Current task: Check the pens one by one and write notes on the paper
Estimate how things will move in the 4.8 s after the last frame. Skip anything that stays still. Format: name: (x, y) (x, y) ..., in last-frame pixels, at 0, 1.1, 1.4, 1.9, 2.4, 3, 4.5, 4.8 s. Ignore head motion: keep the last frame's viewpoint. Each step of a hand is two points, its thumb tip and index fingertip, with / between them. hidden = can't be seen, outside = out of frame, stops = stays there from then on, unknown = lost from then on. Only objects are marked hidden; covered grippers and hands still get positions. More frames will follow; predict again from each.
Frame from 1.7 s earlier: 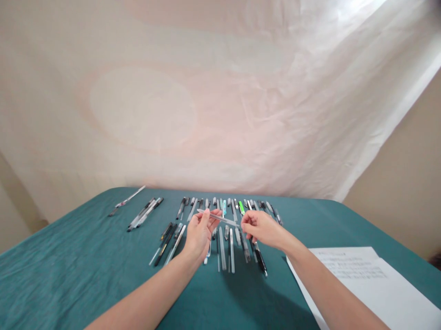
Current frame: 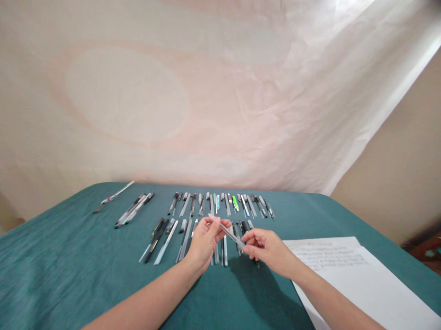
translucent gray pen barrel: (227, 231) (215, 219) (223, 227) (242, 231) (263, 237) stops
thin pen refill: (241, 242) (261, 239) (262, 247) stops
clear pen with black grip: (142, 204) (142, 204) (142, 204) (142, 204) (142, 204) (142, 204) hidden (185, 191)
white paper with handwritten notes: (355, 283) (355, 283) (355, 283) (355, 283) (355, 283) (355, 283) (355, 283) (377, 272)
left hand: (221, 219)/(217, 222) (207, 208)/(207, 212) (216, 212)/(215, 217) (237, 228)/(231, 222) (223, 215)/(224, 218) (183, 200)/(183, 198) unknown
right hand: (243, 249)/(242, 244) (269, 254)/(264, 252) (260, 237)/(262, 247) (250, 244)/(250, 250) (265, 240)/(267, 248) (262, 239)/(269, 250) (287, 238)/(292, 243) (290, 235)/(290, 238)

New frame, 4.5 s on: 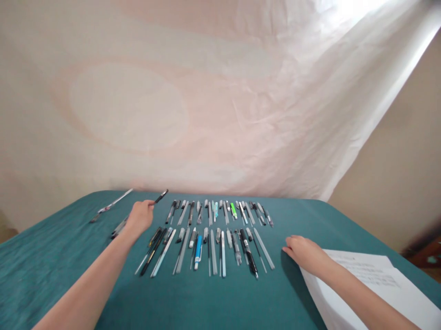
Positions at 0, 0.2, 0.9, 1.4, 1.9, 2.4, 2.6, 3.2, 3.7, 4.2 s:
clear pen with black grip: hidden (184, 200) (245, 244) (241, 269) (236, 273) (237, 274) (238, 273) (239, 282) stops
clear and black pen cap: hidden (190, 189) (249, 226) (247, 244) hidden hidden hidden (265, 232) stops
white paper with handwritten notes: (365, 292) (365, 283) (359, 263) (361, 268) stops
right hand: (285, 247)/(290, 252) (288, 244)/(289, 247) (282, 233)/(282, 236) (247, 237)/(243, 246) (246, 242)/(244, 254) (246, 243)/(246, 260) (248, 239)/(242, 250) (263, 228)/(265, 229) (264, 229)/(262, 231) (264, 232)/(262, 231)

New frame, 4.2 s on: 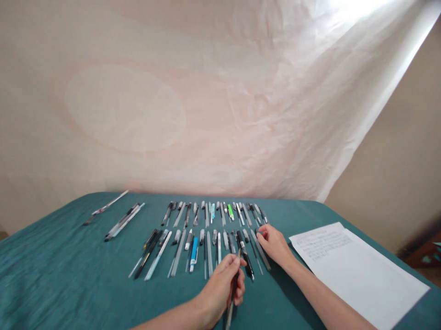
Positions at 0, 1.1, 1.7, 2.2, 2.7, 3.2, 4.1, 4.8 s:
clear pen with black grip: (234, 288) (230, 280) (226, 263) (239, 255) (232, 253) (231, 265) (236, 263) (238, 264)
left hand: (241, 258)/(244, 266) (234, 250)/(242, 257) (225, 233)/(235, 235) (220, 228)/(226, 229) (228, 237)/(235, 239) (235, 244)/(243, 251) (240, 252)/(245, 262) (241, 255)/(248, 265)
right hand: (260, 234)/(259, 233) (255, 241)/(261, 249) (254, 239)/(260, 248) (241, 248)/(240, 266) (240, 248)/(243, 264) (233, 226)/(238, 237) (238, 228)/(236, 236) (240, 233)/(243, 238)

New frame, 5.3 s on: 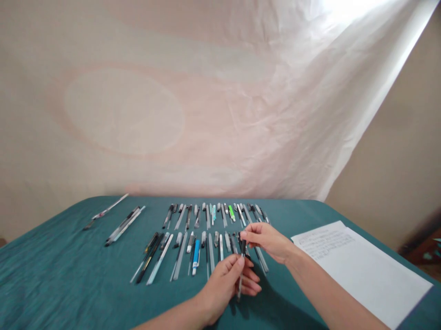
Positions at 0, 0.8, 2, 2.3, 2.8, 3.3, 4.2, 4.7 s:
clear pen with black grip: (241, 266) (242, 268) (242, 269) (242, 269) (246, 273) (244, 274) (244, 271) (275, 253)
black ink pen refill: hidden hidden hidden hidden (256, 229) (272, 251) (271, 260) (271, 260)
left hand: (244, 257)/(251, 267) (246, 256)/(252, 267) (246, 256)/(252, 267) (245, 256)/(252, 267) (250, 263)/(256, 276) (247, 260)/(255, 274) (246, 257)/(254, 272) (246, 257)/(257, 279)
right hand: (242, 235)/(244, 240) (268, 236)/(264, 234) (263, 239)/(268, 246) (257, 231)/(260, 240) (262, 210)/(259, 217) (261, 226)/(267, 234) (245, 240)/(247, 246) (265, 234)/(271, 238)

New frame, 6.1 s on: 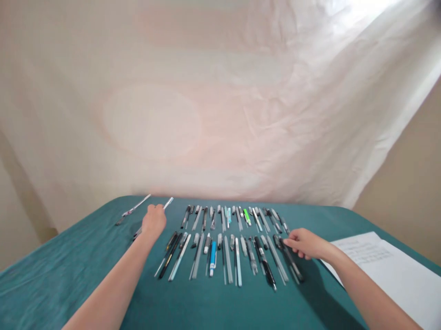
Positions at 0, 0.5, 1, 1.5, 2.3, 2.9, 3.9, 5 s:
frosted white pen: (163, 219) (231, 229) (253, 279) (249, 286) (257, 287) (256, 284) (253, 276) (251, 276)
translucent pen cap: (174, 209) (238, 213) (259, 248) (256, 250) (289, 236) hidden hidden hidden
right hand: (283, 242)/(291, 248) (273, 225)/(269, 225) (257, 237)/(255, 244) (253, 239)/(257, 253) (286, 234)/(285, 235) (277, 230)/(278, 237) (258, 243)/(251, 242) (255, 240)/(253, 247)

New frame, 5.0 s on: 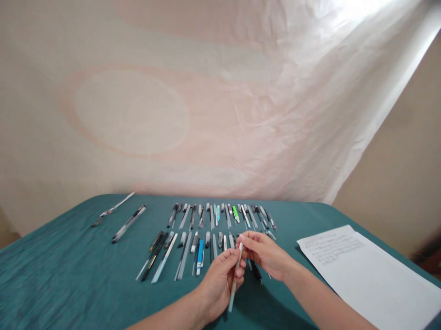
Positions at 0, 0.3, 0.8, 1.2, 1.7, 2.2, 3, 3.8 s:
right hand: (242, 238)/(239, 245) (242, 241)/(237, 244) (245, 236)/(243, 240) (278, 240)/(282, 248) (278, 245)/(282, 248) (279, 246)/(284, 251) (265, 239)/(267, 244) (244, 244)/(242, 249)

